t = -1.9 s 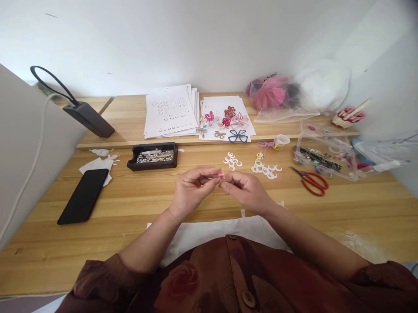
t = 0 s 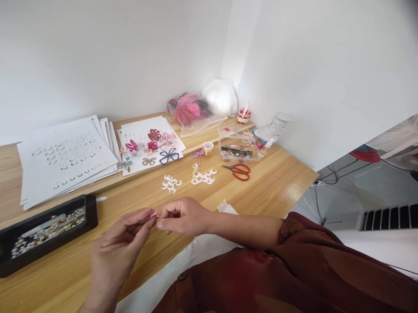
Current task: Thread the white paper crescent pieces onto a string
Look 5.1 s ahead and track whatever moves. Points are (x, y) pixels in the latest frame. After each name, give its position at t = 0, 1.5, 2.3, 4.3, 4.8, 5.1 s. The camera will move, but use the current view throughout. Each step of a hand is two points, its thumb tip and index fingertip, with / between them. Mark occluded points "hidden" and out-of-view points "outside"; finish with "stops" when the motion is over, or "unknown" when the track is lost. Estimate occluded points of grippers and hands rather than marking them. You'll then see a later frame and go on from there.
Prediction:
small bright pink thread bobbin: (154, 215) (198, 172) hidden hidden hidden hidden
left hand: (153, 222)/(149, 214) (158, 225)/(161, 212) (158, 222)/(162, 216) unknown
right hand: (151, 232)/(162, 229) (200, 179)/(200, 174) (250, 143)/(250, 144) (162, 239)/(165, 217) (156, 229)/(162, 220) (153, 238)/(164, 223)

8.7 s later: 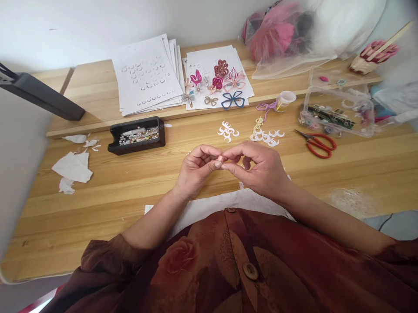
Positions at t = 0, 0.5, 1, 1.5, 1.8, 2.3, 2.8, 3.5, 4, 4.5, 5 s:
small pale pink thread bobbin: (220, 158) (225, 158) (225, 159) (226, 159) (225, 159) (225, 159) (225, 161) stops
left hand: (223, 162)/(218, 156) (221, 163)/(221, 159) (220, 162)/(222, 164) (223, 163)/(225, 161) (223, 162)/(221, 160) (221, 158)/(220, 156) (223, 161)/(221, 163) (216, 166)/(217, 170) (221, 159)/(217, 164) (221, 162)/(222, 165) (218, 163)/(216, 169)

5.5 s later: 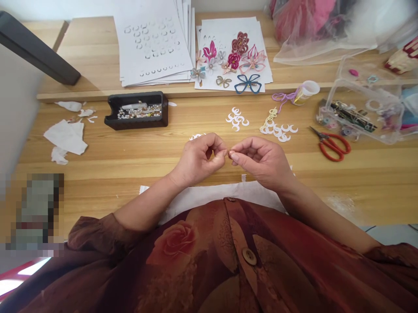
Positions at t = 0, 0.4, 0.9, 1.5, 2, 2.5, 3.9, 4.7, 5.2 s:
small pale pink thread bobbin: (231, 153) (233, 152) (234, 156) (232, 152) (232, 150) (230, 150) (237, 144) (237, 147) (234, 147)
left hand: (224, 153)/(222, 155) (232, 150)/(223, 153) (233, 155)/(225, 156) (236, 149)/(227, 154) (230, 149)/(223, 154) (233, 148)/(223, 153) (231, 143)/(222, 150) (238, 148)/(229, 149) (233, 143)/(224, 153)
right hand: (228, 157)/(233, 154) (232, 152)/(233, 153) (232, 157)/(235, 158) (231, 156)/(234, 152) (230, 154)/(235, 151) (232, 151)/(229, 150) (234, 149)/(235, 139) (235, 154)/(233, 143) (233, 152)/(232, 143)

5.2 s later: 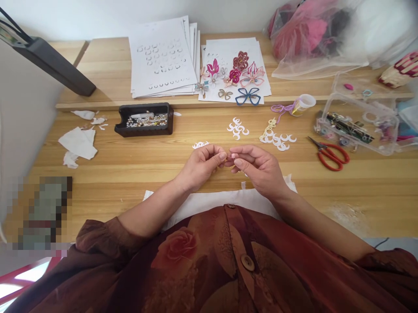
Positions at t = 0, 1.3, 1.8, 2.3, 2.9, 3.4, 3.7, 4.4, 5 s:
left hand: (232, 152)/(224, 161) (239, 157)/(231, 155) (236, 153)/(227, 159) (229, 148)/(221, 154) (232, 148)/(219, 153) (236, 162)/(231, 159) (237, 163)/(228, 164) (222, 148)/(213, 154) (230, 152)/(218, 157)
right hand: (233, 161)/(231, 152) (233, 155)/(239, 153) (229, 165)/(230, 153) (230, 162)/(237, 158) (231, 166)/(229, 160) (236, 161)/(229, 158) (232, 166)/(230, 156) (237, 158)/(238, 154) (234, 159)/(233, 155)

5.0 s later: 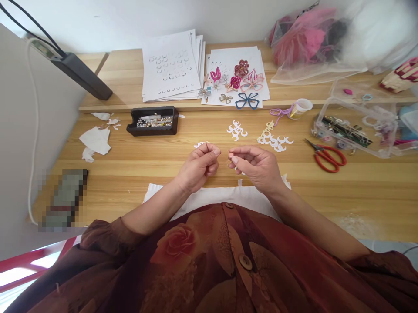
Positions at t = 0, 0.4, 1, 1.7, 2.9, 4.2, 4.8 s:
left hand: (225, 149)/(215, 155) (226, 150)/(218, 158) (228, 156)/(227, 157) (223, 165)/(222, 166) (216, 143)/(207, 150) (226, 167)/(221, 165) (220, 152)/(213, 158)
right hand: (229, 156)/(230, 153) (230, 162)/(226, 152) (233, 159)/(233, 150) (234, 158)/(239, 148) (236, 155)/(237, 155) (229, 157)/(232, 156) (233, 154)/(236, 151)

